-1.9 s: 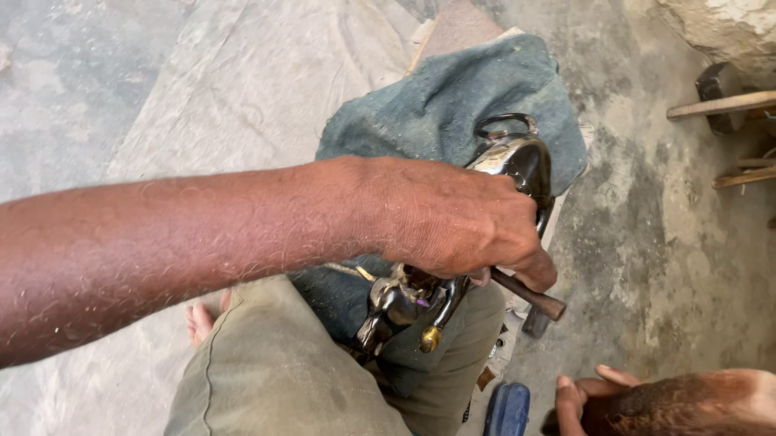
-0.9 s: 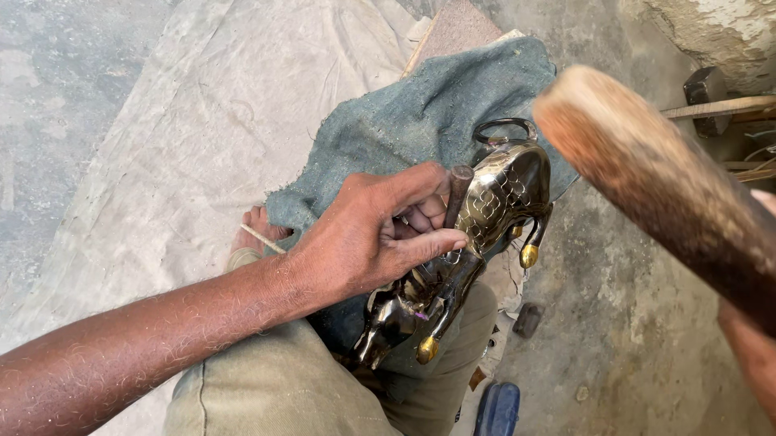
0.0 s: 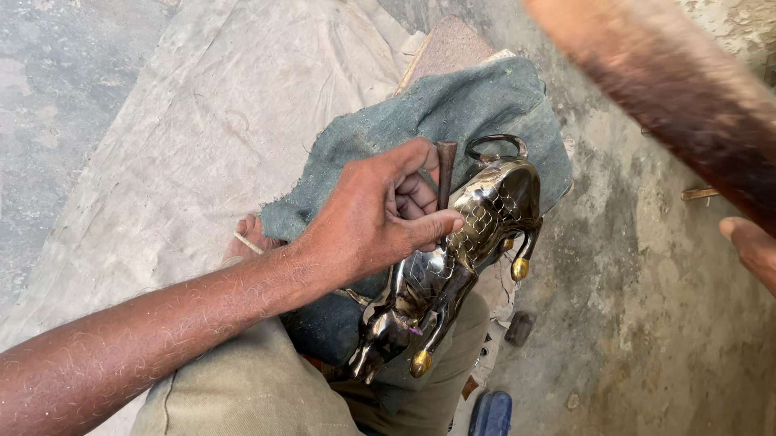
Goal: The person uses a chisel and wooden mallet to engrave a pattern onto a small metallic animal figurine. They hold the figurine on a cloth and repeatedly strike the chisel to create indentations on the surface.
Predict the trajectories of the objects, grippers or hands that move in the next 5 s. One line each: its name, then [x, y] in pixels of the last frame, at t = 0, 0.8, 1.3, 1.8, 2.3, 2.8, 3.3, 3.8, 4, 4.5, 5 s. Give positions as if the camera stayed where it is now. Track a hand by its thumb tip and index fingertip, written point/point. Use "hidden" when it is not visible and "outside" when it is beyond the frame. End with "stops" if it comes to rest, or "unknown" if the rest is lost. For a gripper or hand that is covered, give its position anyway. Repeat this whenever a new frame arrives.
steel chisel: [444, 184] [462, 194] [506, 215] [521, 258] [513, 255] [508, 258] [496, 218] [458, 193] [453, 192] [454, 200] [427, 203]
wooden stick mallet: [685, 109] [625, 144] [722, 377] [654, 346] [647, 343] [727, 399] [731, 236] [651, 102] [606, 133] [672, 108] [636, 140]
left hand: [456, 221]/[429, 198] [464, 233]/[445, 207] [483, 247]/[518, 198] [490, 279]/[560, 248] [483, 279]/[531, 250] [480, 279]/[525, 255] [475, 251]/[512, 201] [456, 233]/[455, 189] [452, 234]/[449, 187] [455, 237]/[447, 200] [444, 219]/[415, 214]
right hand: [685, 227]/[701, 173] [651, 185]/[667, 140] [649, 330]/[678, 307] [576, 382]/[601, 362] [616, 372]/[640, 366] [621, 375]/[644, 374] [645, 334]/[677, 296] [653, 232]/[630, 180] [652, 223]/[625, 173] [661, 226]/[638, 177] [663, 212]/[668, 157]

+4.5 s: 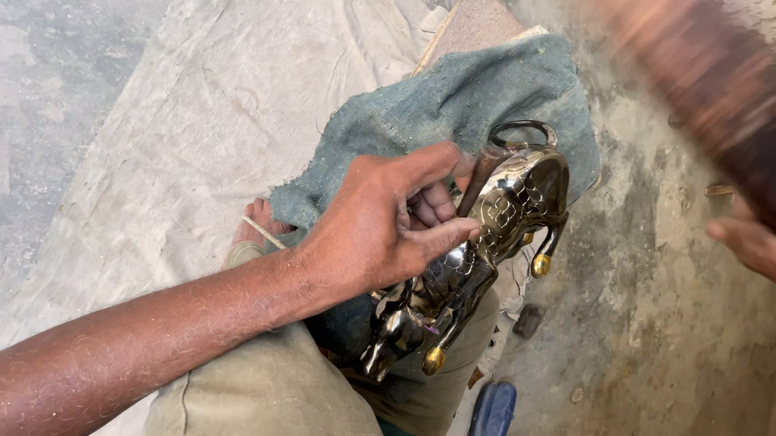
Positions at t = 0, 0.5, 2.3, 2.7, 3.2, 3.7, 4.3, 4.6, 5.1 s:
steel chisel: [474, 190] [445, 192] [425, 202] [512, 185] [547, 229] [548, 259] [538, 230] [520, 219] [509, 197]
wooden stick mallet: [715, 97] [671, 131] hidden [653, 313] [651, 330] [616, 329] [630, 300] [642, 273] [673, 185]
left hand: [473, 230]/[466, 190] [463, 210]/[432, 204] [427, 237]/[421, 222] [481, 224]/[491, 197] [502, 250]/[556, 228] [500, 262]/[583, 258] [491, 246]/[545, 222] [500, 239]/[547, 203] [498, 239]/[505, 194]
right hand: [692, 225]/[670, 170] [694, 209]/[705, 150] unknown

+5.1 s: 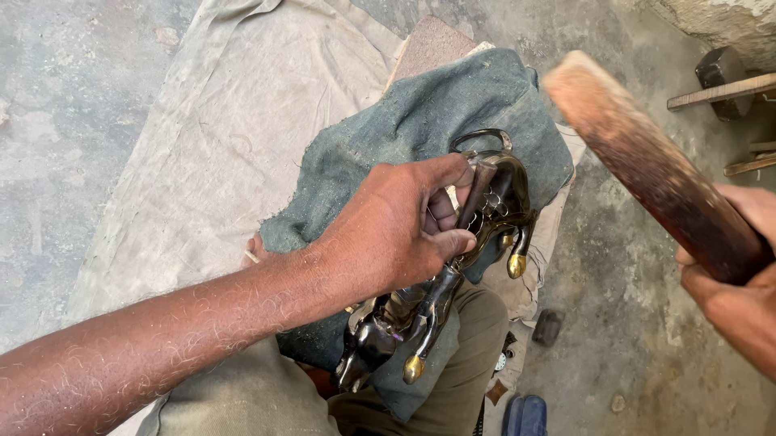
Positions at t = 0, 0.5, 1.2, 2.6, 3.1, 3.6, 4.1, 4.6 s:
steel chisel: [473, 202] [475, 198] [511, 266] [450, 184] [472, 198] [445, 196] [416, 212] [430, 209]
wooden stick mallet: [657, 170] [663, 132] [640, 287] [694, 319] [716, 197] [614, 155] [584, 166] [713, 58]
left hand: [468, 243]/[470, 200] [468, 245]/[466, 207] [487, 287]/[531, 242] [440, 227]/[460, 163] [452, 234]/[482, 166] [432, 241]/[446, 183] [421, 250]/[401, 216] [446, 249]/[431, 224]
right hand: [697, 271]/[689, 237] [676, 245]/[673, 222] [670, 368]/[685, 323] [594, 341]/[628, 316] [649, 291]/[669, 261] [653, 250]/[627, 192] [644, 207]/[624, 158] [699, 250]/[710, 203]

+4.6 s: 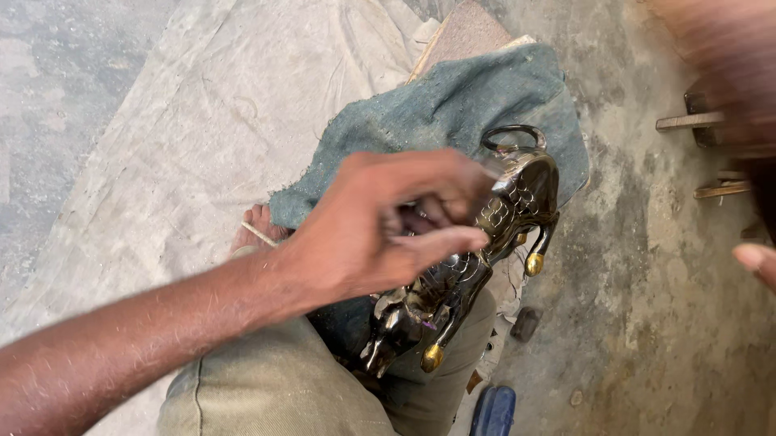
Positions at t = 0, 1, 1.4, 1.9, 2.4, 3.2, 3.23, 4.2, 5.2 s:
steel chisel: [470, 200] [523, 315] [513, 322] [509, 325] [545, 317] [339, 265] [337, 266] hidden [336, 209]
wooden stick mallet: [742, 85] [547, 385] [537, 394] [588, 420] [574, 401] [432, 417] stops
metal bull figurine: [467, 248] [467, 248] [467, 248] [467, 248] [467, 248] [467, 248] [467, 248] [446, 240] [450, 282]
thin rope: [261, 236] [261, 236] [261, 236] [261, 236] [261, 236] hidden hidden hidden [436, 273]
left hand: [482, 242]/[470, 216] [507, 285]/[541, 309] [480, 304]/[538, 319] [466, 313]/[520, 325] [510, 309]/[576, 330] [347, 293]/[361, 261] [353, 297]/[367, 263] [354, 414]/[351, 388] [383, 237]/[365, 205]
right hand: [691, 265]/[707, 222] [496, 402]/[518, 397] [484, 397]/[508, 393] [495, 388]/[532, 387] [483, 389]/[509, 384] [452, 312]/[444, 296] [445, 306]/[433, 295] [379, 253]/[381, 274] [379, 330]/[395, 321]

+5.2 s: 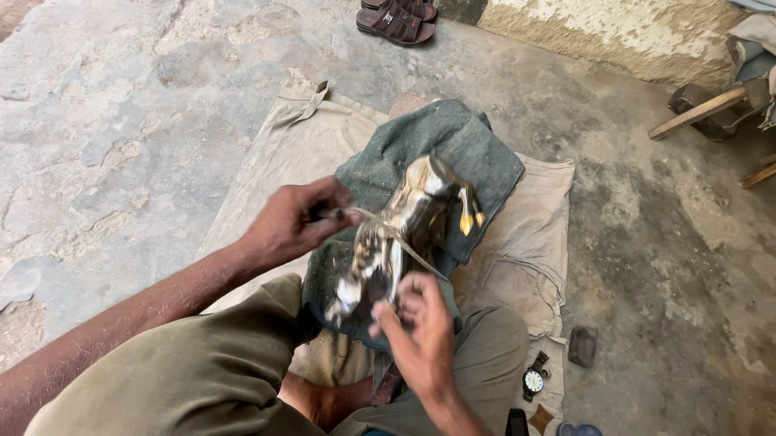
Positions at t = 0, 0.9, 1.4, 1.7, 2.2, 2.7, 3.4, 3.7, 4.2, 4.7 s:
steel chisel: [325, 212] [362, 220] [380, 224] [378, 204] [349, 223] [346, 208] [454, 166] [463, 176] [460, 199] [445, 216]
wooden stick mallet: [388, 381] hidden hidden hidden hidden hidden [532, 360] [524, 351] [562, 308] [603, 294]
metal bull figurine: [396, 233] [401, 290] [425, 287] [409, 260] [388, 249] stops
thin rope: [390, 233] [391, 240] [410, 230] [414, 209] [400, 216] [430, 211] stops
left hand: [357, 223]/[345, 210] [396, 278]/[387, 223] [402, 259]/[398, 223] [402, 229]/[397, 201] [372, 257]/[368, 232] [348, 220]/[356, 215] [443, 188]/[434, 183] [450, 195]/[464, 185] [441, 217]/[463, 199] [424, 239]/[449, 210]
right hand: [381, 308]/[392, 299] [412, 404]/[411, 393] [436, 407]/[434, 392] [405, 383]/[402, 364] [486, 343]/[490, 326] [419, 299]/[438, 283] [483, 376]/[493, 351] [502, 357]/[508, 355] [520, 363]/[535, 330] [546, 352]/[561, 335]

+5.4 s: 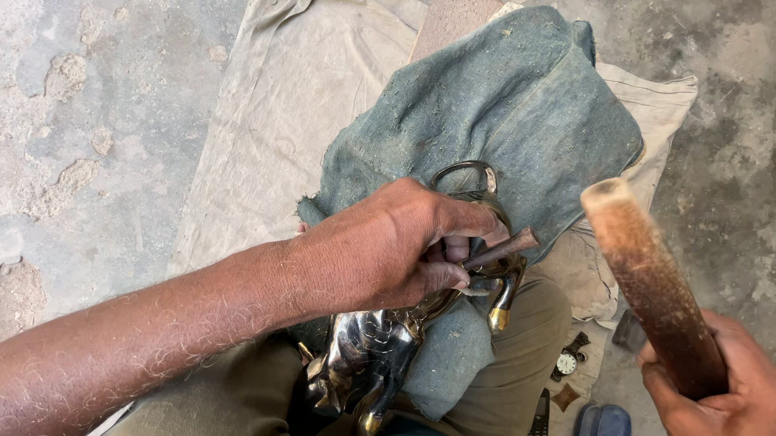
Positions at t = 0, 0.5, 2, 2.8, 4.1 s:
steel chisel: [495, 252] [501, 263] [514, 260] [391, 224] [580, 198]
wooden stick mallet: [657, 293] [698, 292] [695, 413] [592, 345] [689, 323]
left hand: [461, 288]/[504, 246] [457, 286]/[500, 265] [479, 285]/[522, 248] [380, 244]/[403, 217] [525, 217]/[573, 191]
right hand: [649, 367]/[661, 334] [642, 370]/[671, 324] [643, 370]/[664, 367] [555, 384]/[568, 364] [617, 355]/[641, 336]

